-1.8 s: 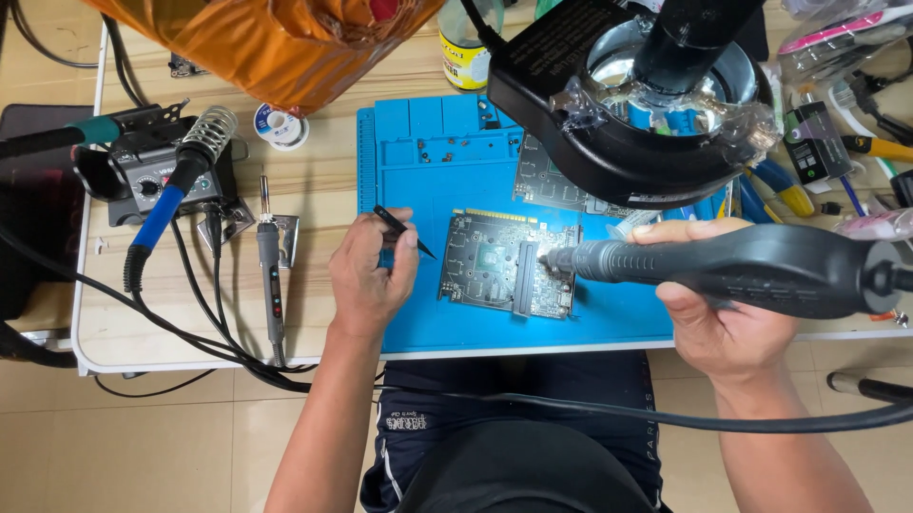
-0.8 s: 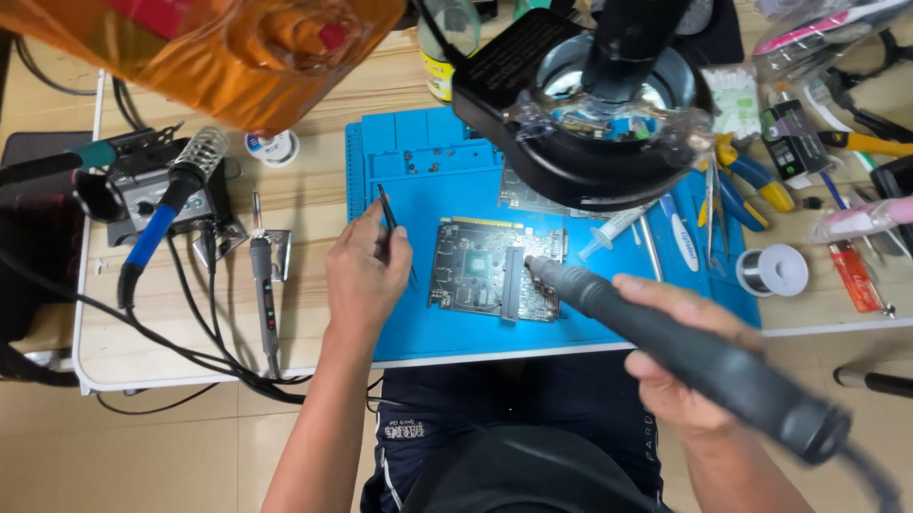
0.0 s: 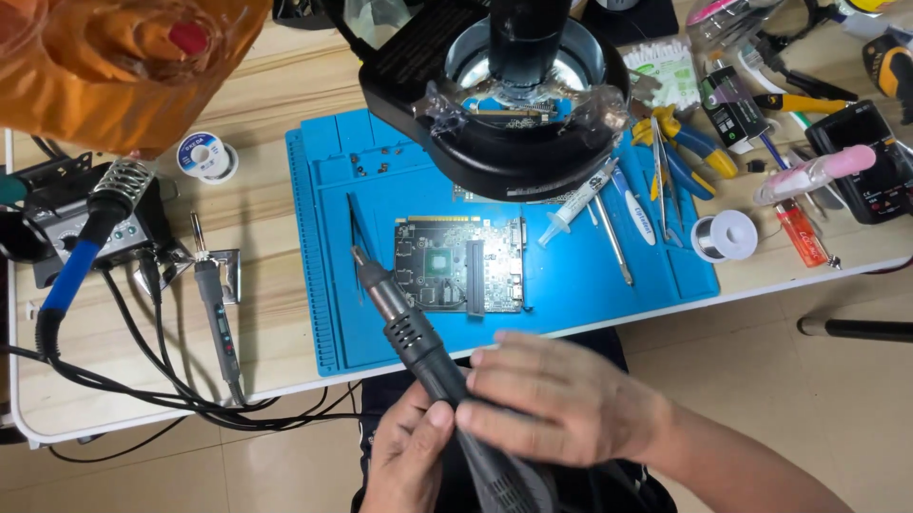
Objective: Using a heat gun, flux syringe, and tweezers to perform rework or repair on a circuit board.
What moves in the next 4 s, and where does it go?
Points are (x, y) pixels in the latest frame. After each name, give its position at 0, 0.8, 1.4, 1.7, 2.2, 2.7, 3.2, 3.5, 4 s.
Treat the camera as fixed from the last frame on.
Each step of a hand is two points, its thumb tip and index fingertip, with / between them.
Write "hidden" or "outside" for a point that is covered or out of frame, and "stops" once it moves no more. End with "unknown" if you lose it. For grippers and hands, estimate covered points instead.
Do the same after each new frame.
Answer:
black hot air gun: (459, 408) (482, 405) (671, 352) (666, 324) (662, 309) (652, 271) (655, 245) (646, 244) (639, 238)
left hand: (443, 407)/(473, 375) (477, 415)/(500, 385) (500, 419)/(509, 374) (444, 384)/(446, 351) (417, 354)/(413, 326) (380, 298)/(371, 274) (378, 230)/(350, 223) (358, 233)/(339, 209) (324, 220)/(330, 244)
right hand: (485, 435)/(464, 414) (498, 443)/(498, 432) (644, 382)/(711, 352) (632, 349)/(673, 291) (607, 322)/(645, 268) (601, 292)/(620, 241) (591, 268)/(601, 223) (590, 268)/(607, 216) (589, 264)/(605, 214)

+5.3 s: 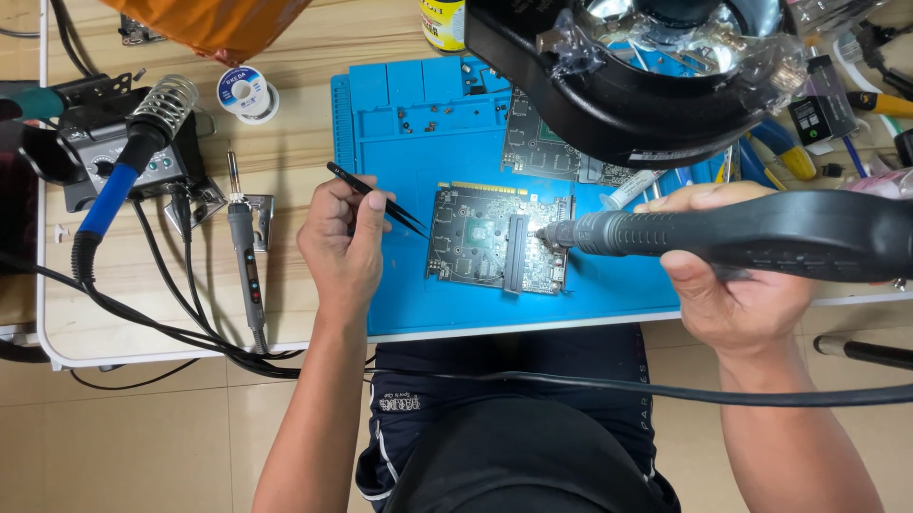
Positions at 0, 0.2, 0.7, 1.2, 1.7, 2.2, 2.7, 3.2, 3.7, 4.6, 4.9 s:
left hand: (374, 193)/(373, 185) (374, 192)/(372, 187) (373, 192)/(372, 193) (365, 194)/(369, 203) (378, 196)/(376, 207) (394, 199)/(389, 219) (397, 200)/(390, 222) (397, 201)/(391, 222) (400, 201)/(397, 204) (394, 201)/(399, 199) (394, 200)/(399, 197)
right hand: (668, 256)/(694, 203) (671, 255)/(696, 201) (670, 255)/(690, 200) (674, 253)/(702, 200) (673, 254)/(688, 202) (669, 255)/(672, 206) (665, 256)/(685, 203) stops

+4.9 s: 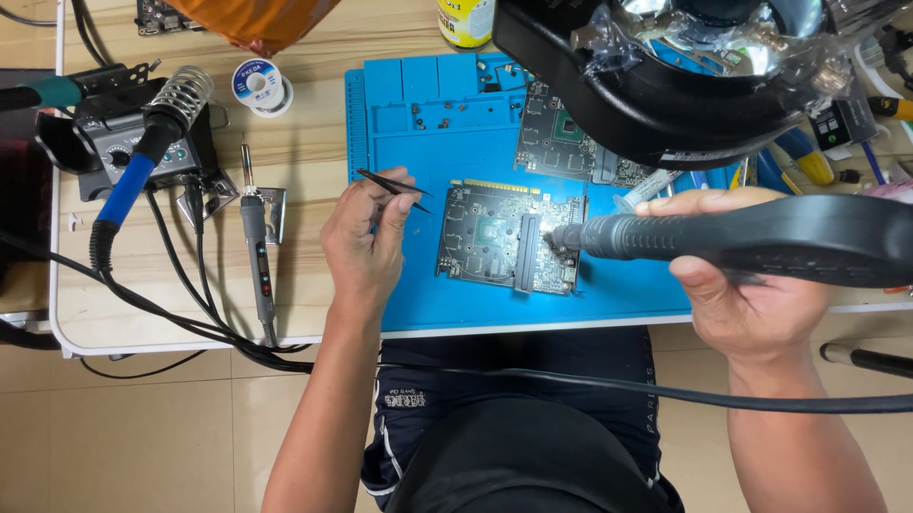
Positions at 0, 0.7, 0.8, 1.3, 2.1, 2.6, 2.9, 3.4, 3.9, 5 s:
black hot air gun: (738, 237) (745, 234) (745, 238) (750, 236) (745, 237) (752, 241) (761, 242) (759, 264) (751, 269) (748, 257)
right hand: (680, 260)/(706, 205) (685, 256)/(709, 201) (682, 260)/(706, 206) (683, 260)/(708, 205) (684, 261)/(706, 205) (684, 265)/(709, 207) (685, 266)/(710, 209) (699, 285)/(731, 229) (688, 289)/(720, 231) (698, 276)/(722, 218)

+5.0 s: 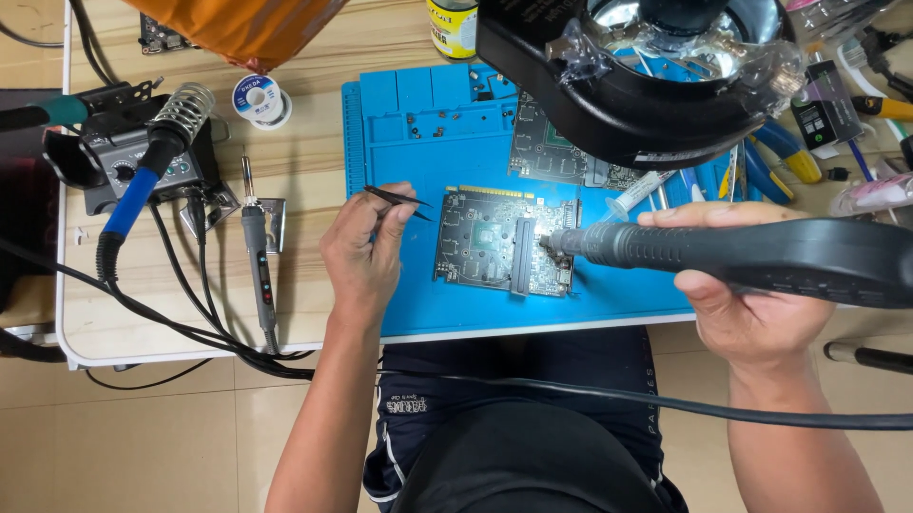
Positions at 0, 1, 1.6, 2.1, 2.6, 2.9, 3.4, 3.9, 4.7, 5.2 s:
black hot air gun: (733, 254) (735, 238) (723, 237) (718, 238) (717, 238) (712, 244) (716, 242) (721, 241) (759, 240) (750, 243)
black tweezers: (397, 200) (390, 202) (402, 206) (404, 207) (403, 207) (403, 207) (402, 206) (402, 206) (504, 241) (524, 228)
left hand: (411, 207)/(410, 195) (407, 208)/(411, 197) (410, 216)/(415, 204) (413, 217)/(416, 208) (413, 218)/(416, 215) (414, 217)/(416, 217) (414, 217)/(417, 215) (414, 217)/(417, 215) (517, 250)/(517, 239) (540, 234)/(537, 231)
right hand: (685, 274)/(708, 217) (673, 260)/(661, 218) (674, 264)/(659, 221) (669, 265)/(655, 222) (668, 264)/(654, 221) (668, 270)/(651, 226) (669, 267)/(653, 223) (674, 266)/(656, 224) (700, 262)/(698, 213) (693, 264)/(677, 219)

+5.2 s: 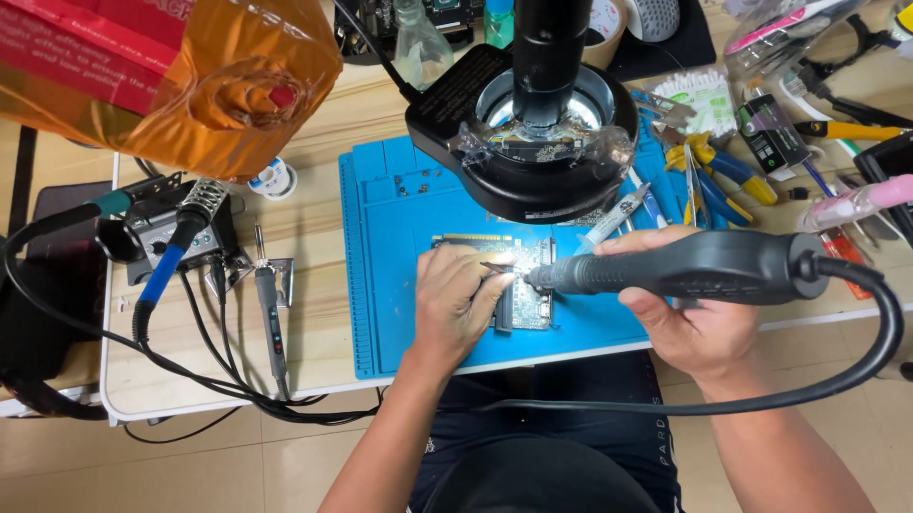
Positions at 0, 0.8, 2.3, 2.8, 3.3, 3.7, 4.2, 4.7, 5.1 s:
black hot air gun: (678, 268) (679, 269) (663, 274) (661, 271) (658, 274) (657, 272) (658, 272) (671, 266) (677, 265)

